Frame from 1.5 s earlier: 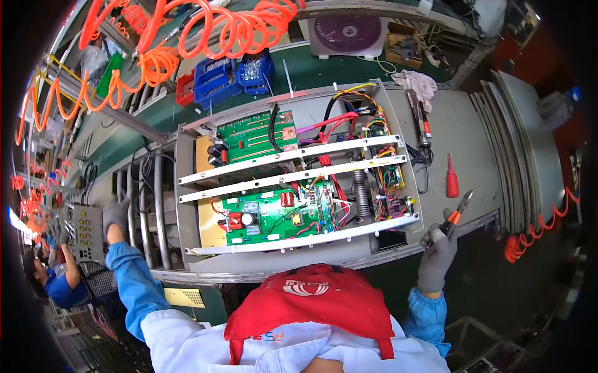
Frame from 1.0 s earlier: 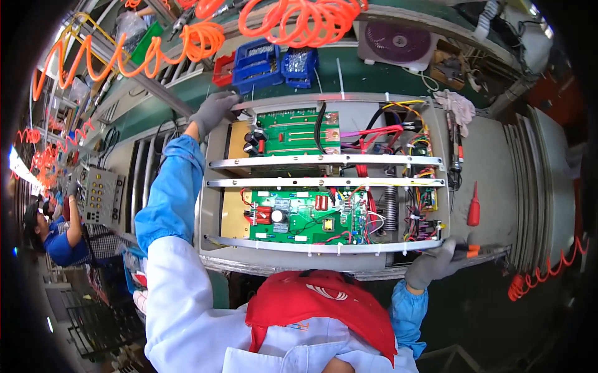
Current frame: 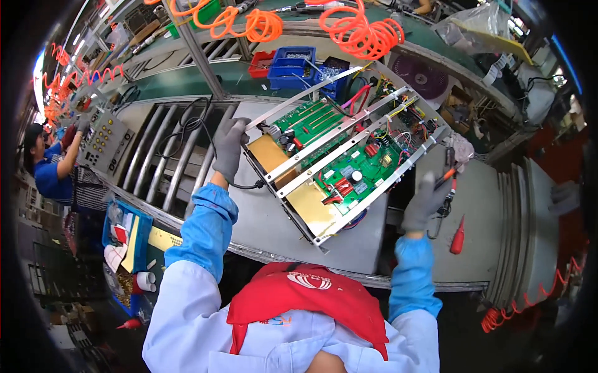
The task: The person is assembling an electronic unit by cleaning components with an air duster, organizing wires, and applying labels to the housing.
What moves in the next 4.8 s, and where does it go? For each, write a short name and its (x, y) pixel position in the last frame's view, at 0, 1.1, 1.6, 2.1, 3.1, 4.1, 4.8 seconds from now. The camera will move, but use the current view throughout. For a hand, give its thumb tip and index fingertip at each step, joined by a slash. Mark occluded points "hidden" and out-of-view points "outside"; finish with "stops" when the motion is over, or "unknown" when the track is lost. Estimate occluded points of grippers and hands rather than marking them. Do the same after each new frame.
open metal electronic unit with green circuit boards: (341, 149) (297, 176) (317, 162) (305, 179) (320, 211) stops
orange-handled wire cutters: (448, 174) (368, 300) (399, 269) (380, 242) (435, 254) hidden hidden
left hand: (240, 123)/(249, 122) (214, 228)/(215, 213) (228, 224)/(229, 212) (208, 215)/(215, 208) (204, 242)/(211, 237) (276, 261)/(271, 260) (283, 262)/(279, 262)
right hand: (432, 173)/(448, 167) (349, 285)/(372, 273) (375, 257)/(400, 248) (359, 254)/(368, 238) (426, 262)/(441, 260) (387, 256)/(382, 239) (380, 253)/(378, 238)

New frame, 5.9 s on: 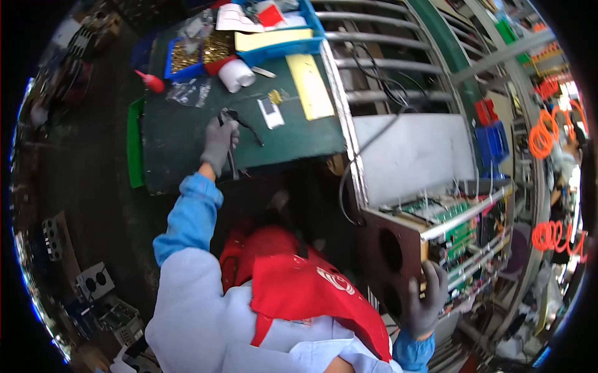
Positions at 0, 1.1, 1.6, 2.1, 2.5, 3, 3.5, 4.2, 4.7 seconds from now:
left hand: (234, 121)/(234, 124) (360, 230)/(350, 221) (358, 228)/(347, 213) (361, 231)/(351, 225) (358, 224)/(353, 217) (356, 214)/(355, 204) (358, 221)/(359, 213) (354, 222)/(353, 215) (349, 219)/(352, 212)
right hand: (414, 280)/(425, 264) (418, 284)/(428, 271) (413, 282)/(423, 266) (411, 283)/(422, 266) (411, 282)/(420, 265) (408, 286)/(421, 266) (407, 286)/(423, 264) (402, 287)/(421, 264) (400, 287)/(421, 263)

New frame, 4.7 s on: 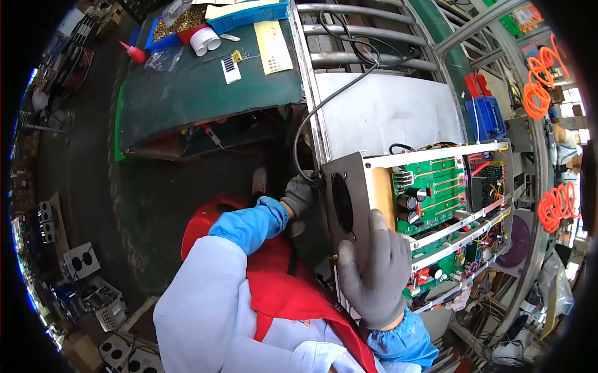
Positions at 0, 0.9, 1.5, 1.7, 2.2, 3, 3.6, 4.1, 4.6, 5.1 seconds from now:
left hand: (316, 185)/(319, 177) (315, 179)/(318, 173) (322, 179)/(322, 169) (329, 194)/(329, 191) (329, 194)/(329, 193) (324, 188)/(323, 184) (323, 182)/(320, 174) (326, 193)/(326, 186) (327, 199)/(325, 203) (328, 200)/(325, 201)

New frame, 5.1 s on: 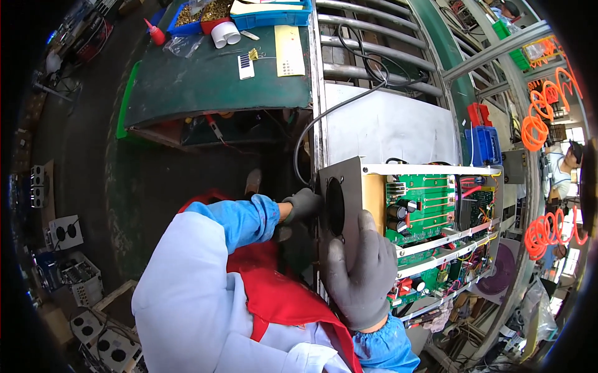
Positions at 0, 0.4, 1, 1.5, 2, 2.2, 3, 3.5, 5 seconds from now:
open metal electronic unit with green circuit boards: (409, 238) (409, 237) (410, 237) (407, 236) (423, 232) stops
black pliers: hidden hidden hidden (239, 137) (184, 75) stops
strip of white barcode labels: hidden hidden hidden hidden hidden hidden (514, 317) (505, 332) (510, 343)
left hand: (318, 206)/(315, 207) (312, 189)/(315, 181) (315, 193)/(310, 189) (241, 149)/(228, 127) (234, 70)/(233, 56) (332, 103)/(336, 97) (424, 140)/(431, 137) (503, 340)/(513, 334) (483, 309)/(488, 298)
right hand: (338, 243)/(367, 212) (340, 244)/(367, 212) (340, 243)/(366, 210) (337, 242)/(359, 213) (347, 252)/(370, 233) (382, 336)/(402, 337) (505, 325)/(506, 331) (499, 345)/(506, 346) outside/(434, 369)

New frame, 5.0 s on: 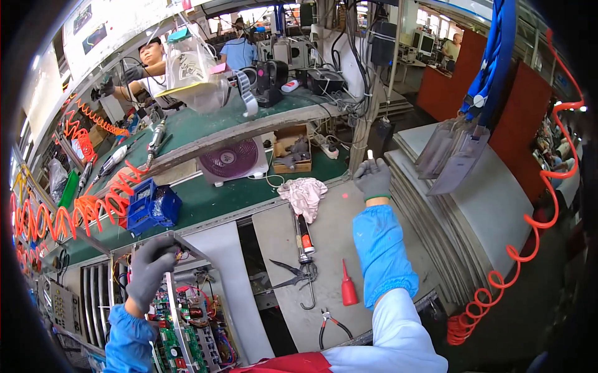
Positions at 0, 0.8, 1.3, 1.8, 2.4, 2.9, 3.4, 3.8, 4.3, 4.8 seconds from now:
open metal electronic unit with green circuit boards: (178, 312) (178, 312) (166, 320) (182, 352) (165, 358) (166, 355) (175, 372) stops
small white barcode label: (370, 156) (321, 255) (280, 360) outside outside hidden hidden hidden hidden hidden
left hand: (170, 258)/(172, 241) (118, 352)/(117, 347) (135, 359)/(126, 347) (125, 372)/(119, 360) outside outside outside outside outside outside
right hand: (382, 158)/(372, 159) (326, 256)/(323, 258) (284, 366)/(280, 360) outside outside outside outside outside outside outside

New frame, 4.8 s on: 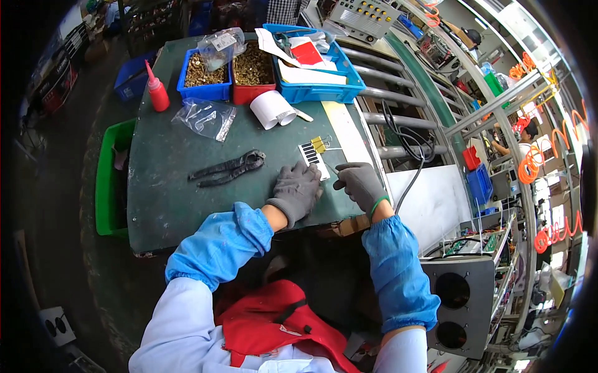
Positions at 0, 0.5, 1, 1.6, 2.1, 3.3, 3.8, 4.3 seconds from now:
open metal electronic unit with green circuit boards: (467, 294) (467, 294) (467, 294) (467, 294) (467, 294) (467, 294) (477, 300) (473, 300)
metal tweezers: (333, 170) (325, 165) (325, 169) (325, 169) (324, 170) (447, 327) (478, 340) (483, 330)
small dark sticker: hidden hidden hidden hidden hidden (432, 295) (475, 318) (476, 313)
left hand: (318, 190)/(316, 175) (321, 191)/(319, 174) (321, 190)/(319, 174) (320, 189)/(318, 174) (320, 189)/(317, 175) (325, 181)/(331, 171) (483, 306)/(495, 303) (484, 306)/(493, 306)
right hand: (343, 172)/(335, 169) (335, 177)/(337, 181) (335, 176)/(333, 177) (336, 178)/(332, 181) (333, 179)/(332, 179) (412, 319)/(409, 312) (455, 328)/(454, 323) (458, 321)/(459, 315)

